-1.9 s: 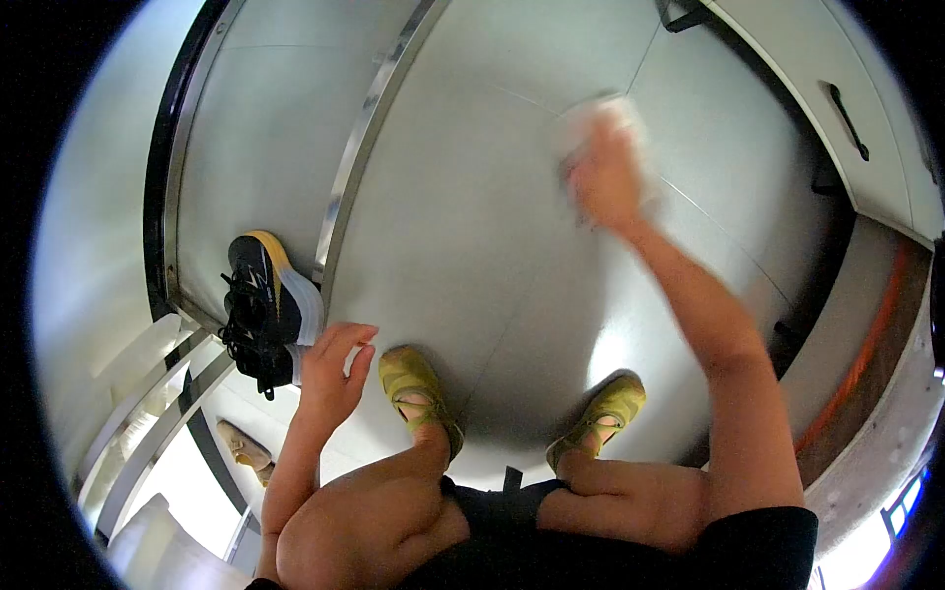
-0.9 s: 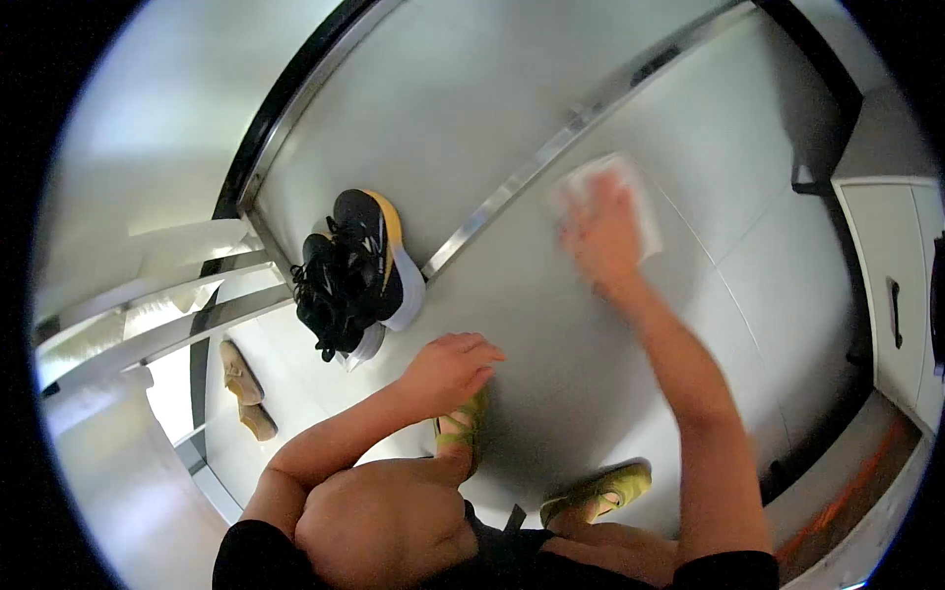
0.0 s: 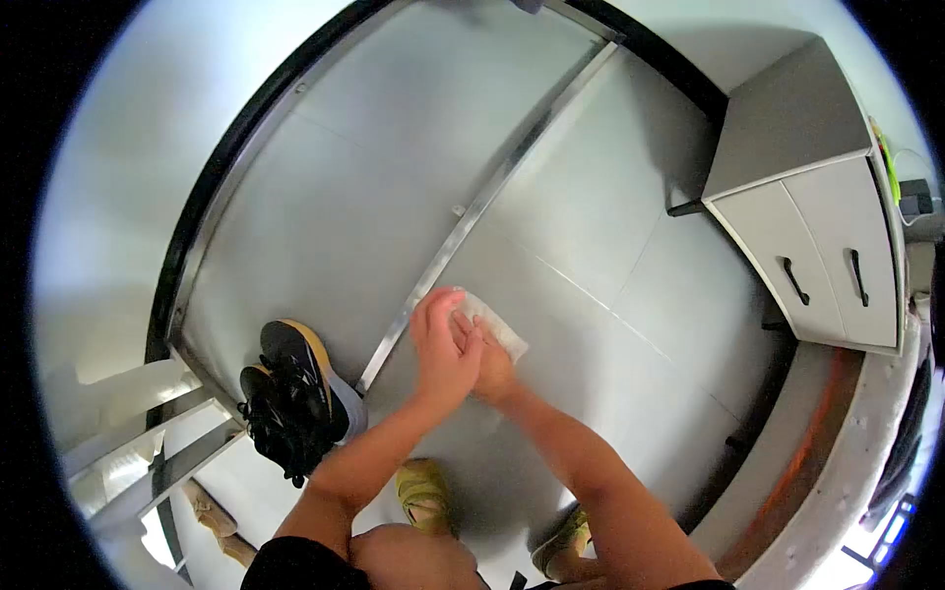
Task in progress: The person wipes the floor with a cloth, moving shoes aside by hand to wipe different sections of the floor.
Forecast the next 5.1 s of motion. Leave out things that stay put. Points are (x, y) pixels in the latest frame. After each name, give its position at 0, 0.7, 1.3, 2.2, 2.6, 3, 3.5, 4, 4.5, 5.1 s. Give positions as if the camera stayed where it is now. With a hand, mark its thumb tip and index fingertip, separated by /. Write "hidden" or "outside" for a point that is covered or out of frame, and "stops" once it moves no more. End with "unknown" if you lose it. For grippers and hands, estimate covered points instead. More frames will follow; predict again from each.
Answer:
white cleaning cloth: (489, 324) (575, 234) (553, 60) (450, 141) (575, 40) (529, 18) (394, 115) (564, 12) (383, 75) (423, 12)
left hand: (472, 334)/(461, 299) (428, 352)/(409, 320) (410, 298)/(395, 259) (370, 294)/(361, 293) (368, 299)/(355, 295) (371, 301)/(358, 296) (371, 302)/(357, 295) (372, 307)/(359, 297) (373, 310)/(360, 299) (372, 304)/(358, 291)
right hand: (452, 358)/(443, 324) (568, 219)/(559, 221) (534, 46)/(552, 40) (469, 166)/(441, 150) (550, 43)/(565, 32) (511, 24)/(514, 21) (412, 131)/(387, 127) (561, 23)/(562, 15) (384, 83)/(367, 72) (401, 23)/(407, 9)

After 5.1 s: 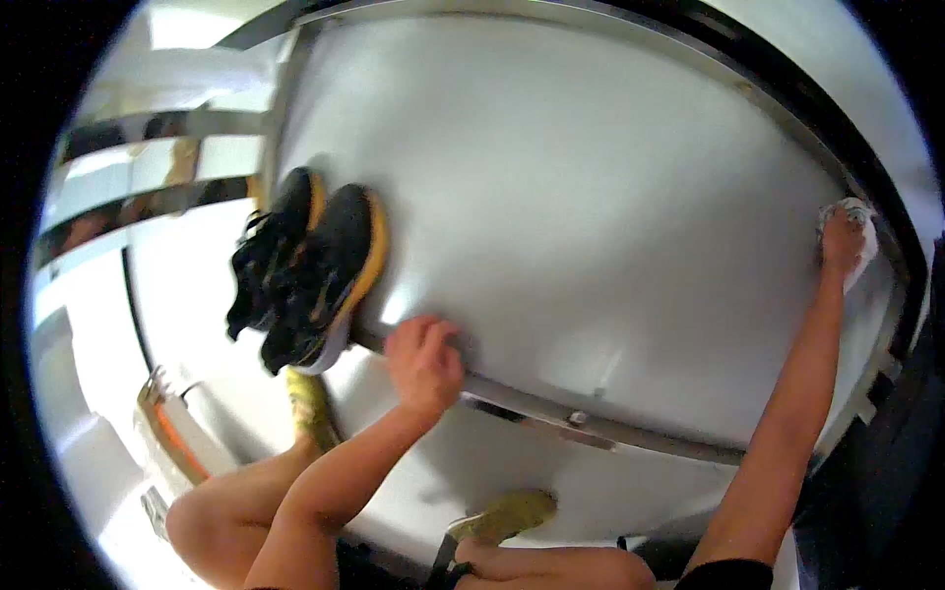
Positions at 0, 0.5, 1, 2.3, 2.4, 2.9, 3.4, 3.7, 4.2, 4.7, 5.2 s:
white cleaning cloth: (849, 236) (514, 132) (692, 256) (516, 312) (454, 298) (349, 276) (414, 218) (323, 297) (305, 201) (658, 166) (612, 119)
pair of black sneakers with yellow and white soles: (306, 271) (306, 271) (306, 271) (210, 354) (213, 352) (210, 342) stops
left hand: (441, 349)/(449, 331) (448, 347)/(453, 333) (264, 321)/(248, 302) (190, 379)/(194, 368) (194, 377)/(197, 368) (200, 367)/(202, 359) (203, 361)/(206, 352) (201, 360)/(207, 354) (206, 364)/(211, 354) (208, 368)/(212, 358) (206, 366)/(204, 341)
right hand: (836, 207)/(852, 209) (468, 162)/(473, 125) (651, 258)/(679, 230) (511, 326)/(506, 275) (446, 322)/(433, 273) (348, 315)/(324, 289) (384, 230)/(377, 190) (324, 321)/(304, 296) (294, 241)/(290, 212) (625, 159)/(656, 124) (541, 68)/(612, 64)

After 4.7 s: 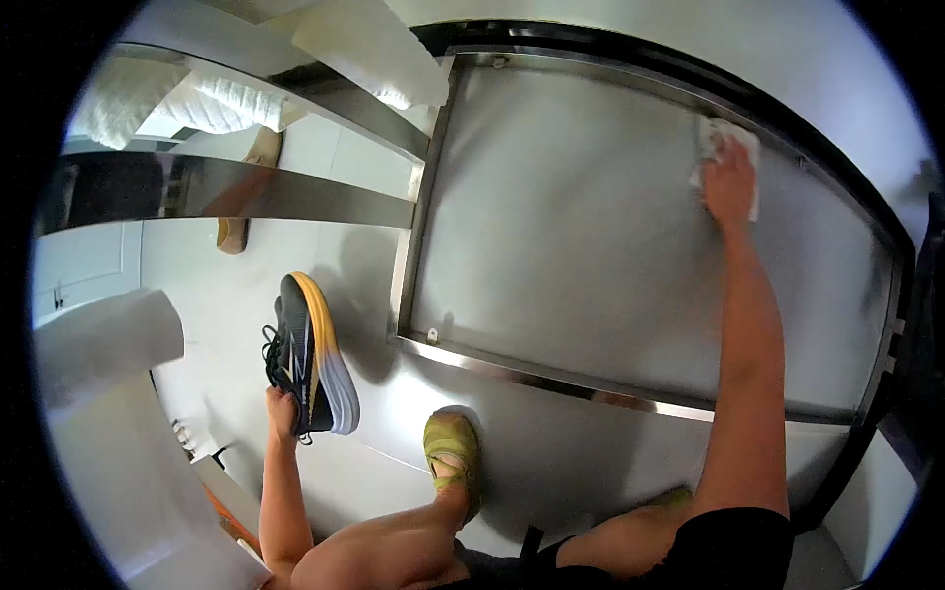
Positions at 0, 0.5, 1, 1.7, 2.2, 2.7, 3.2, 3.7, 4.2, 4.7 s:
white cleaning cloth: (727, 165) (699, 138) (514, 91) (433, 282) (566, 306) (714, 335) (698, 308) (601, 333) (664, 336) (679, 246)
pair of black sneakers with yellow and white soles: (312, 355) (316, 353) (311, 355) (316, 351) (385, 321) (513, 271) (500, 190) (488, 192) stops
left hand: (293, 395)/(301, 384) (300, 387)/(300, 358) (294, 390)/(296, 365) (295, 379)/(304, 368) (344, 345)/(354, 337) (475, 269)/(480, 266) (491, 200)/(471, 189) (476, 202)/(462, 181) (431, 275)/(443, 260) (563, 350)/(580, 352)
right hand: (708, 163)/(720, 140) (655, 107)/(693, 104) (479, 107)/(482, 76) (435, 306)/(418, 309) (578, 332)/(567, 342) (724, 331)/(711, 311) (719, 292)/(707, 262) (628, 345)/(604, 339) (683, 349)/(664, 341) (693, 261)/(692, 239)

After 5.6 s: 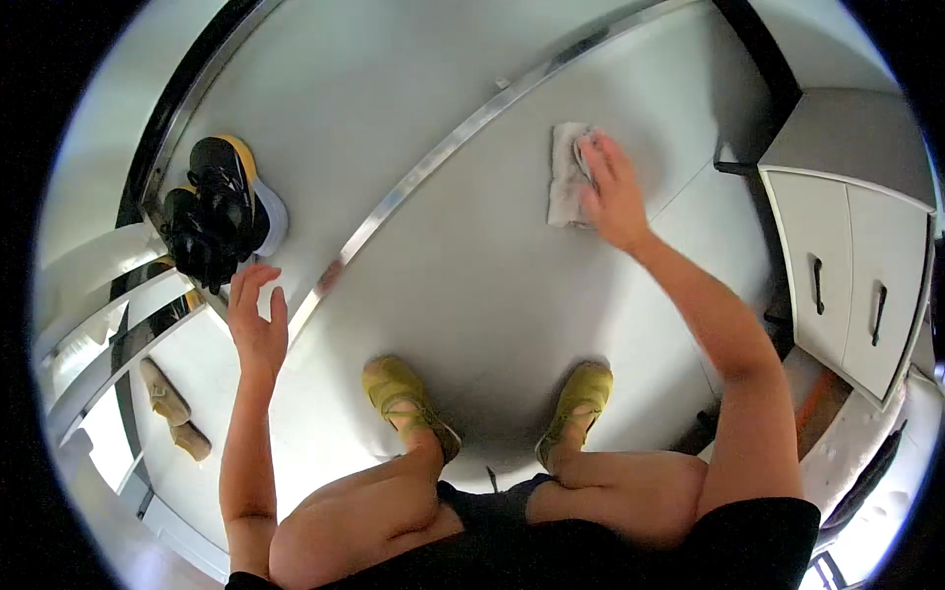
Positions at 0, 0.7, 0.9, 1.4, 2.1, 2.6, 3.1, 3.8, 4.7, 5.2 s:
white cleaning cloth: (574, 174) (553, 122) (403, 257) (449, 203) (512, 309) (677, 202) (578, 250) (473, 246) (393, 273) (463, 316)
left hand: (279, 288)/(277, 270) (288, 311)/(289, 295) (303, 301)/(304, 286) (305, 320)/(308, 307) (331, 314)/(330, 281) (336, 335)/(333, 300) (332, 330)/(327, 300) (304, 320)/(309, 294) (291, 324)/(295, 303) (345, 284)/(350, 258)
right hand: (596, 182)/(597, 140) (540, 140)/(536, 107) (410, 286)/(384, 255) (478, 237)/(447, 213) (531, 329)/(501, 312) (662, 214)/(672, 188) (595, 279)/(581, 254) (503, 262)/(475, 240) (429, 284)/(388, 276) (481, 342)/(454, 322)

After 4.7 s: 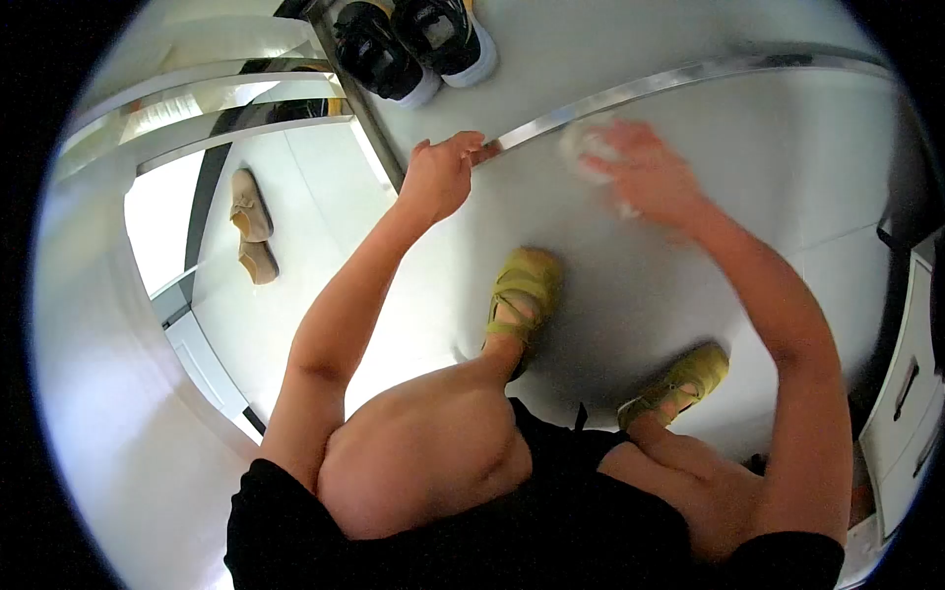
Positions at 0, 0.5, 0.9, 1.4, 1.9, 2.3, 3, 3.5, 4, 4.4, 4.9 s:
white cleaning cloth: (598, 155) (642, 232) (661, 263) (845, 215) (810, 239) (768, 303) (784, 332) (836, 315) (855, 364) (860, 204) (800, 296)
left hand: (462, 156)/(476, 138) (559, 135)/(577, 112) (742, 175)/(761, 163) (708, 125)/(714, 107) (770, 166)/(778, 150) (740, 172)/(746, 153) (725, 186)/(742, 169) (750, 199)/(764, 185) (742, 207)/(757, 190) (738, 209)/(754, 191) (721, 197)/(737, 180)
right hand: (627, 184)/(594, 155) (646, 267)/(634, 233) (659, 293)/(641, 266) (826, 237)/(833, 214) (808, 277)/(806, 250) (765, 331)/(768, 308) (773, 361)/(784, 336) (814, 344)/(830, 318) (843, 362)/(857, 356) (838, 217)/(851, 198) (800, 331)/(801, 311)

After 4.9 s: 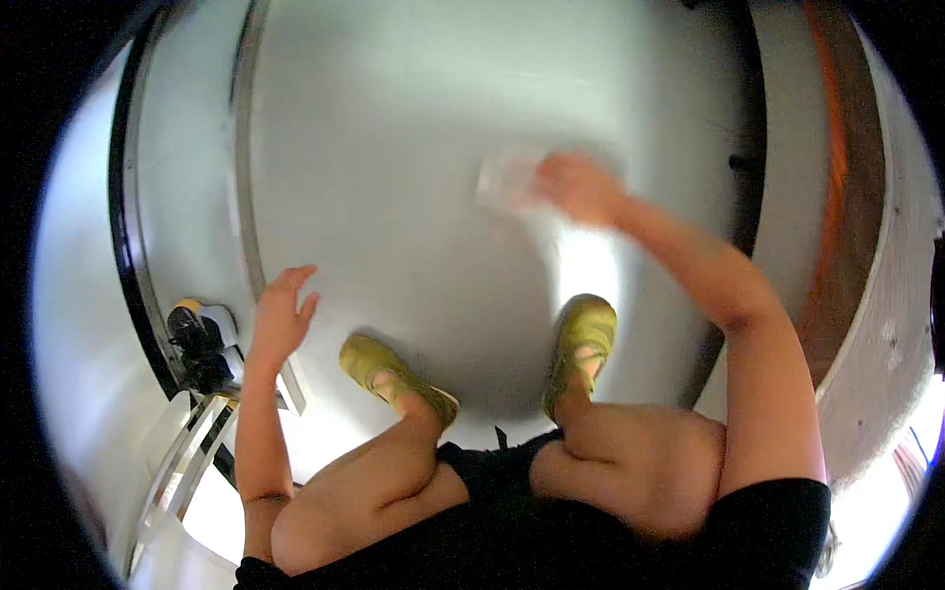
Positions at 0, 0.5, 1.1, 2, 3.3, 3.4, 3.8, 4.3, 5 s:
white cleaning cloth: (512, 180) (582, 205) (711, 194) (720, 177) (638, 96) (620, 114) (477, 248) (521, 167) (425, 358)
left hand: (312, 297)/(311, 270) (251, 290)/(225, 275) (260, 303)/(243, 282) (259, 296)/(250, 281) (388, 420)/(375, 397) (402, 413)/(393, 392) (419, 411)/(422, 394) (364, 369)/(364, 354) (276, 358)/(268, 349)
right hand: (559, 193)/(530, 185) (599, 251)/(576, 221) (700, 234)/(705, 192) (695, 191)/(719, 167) (640, 132)/(628, 97) (627, 155)/(610, 118) (500, 294)/(465, 256) (549, 204)/(520, 179) (459, 370)/(420, 369)

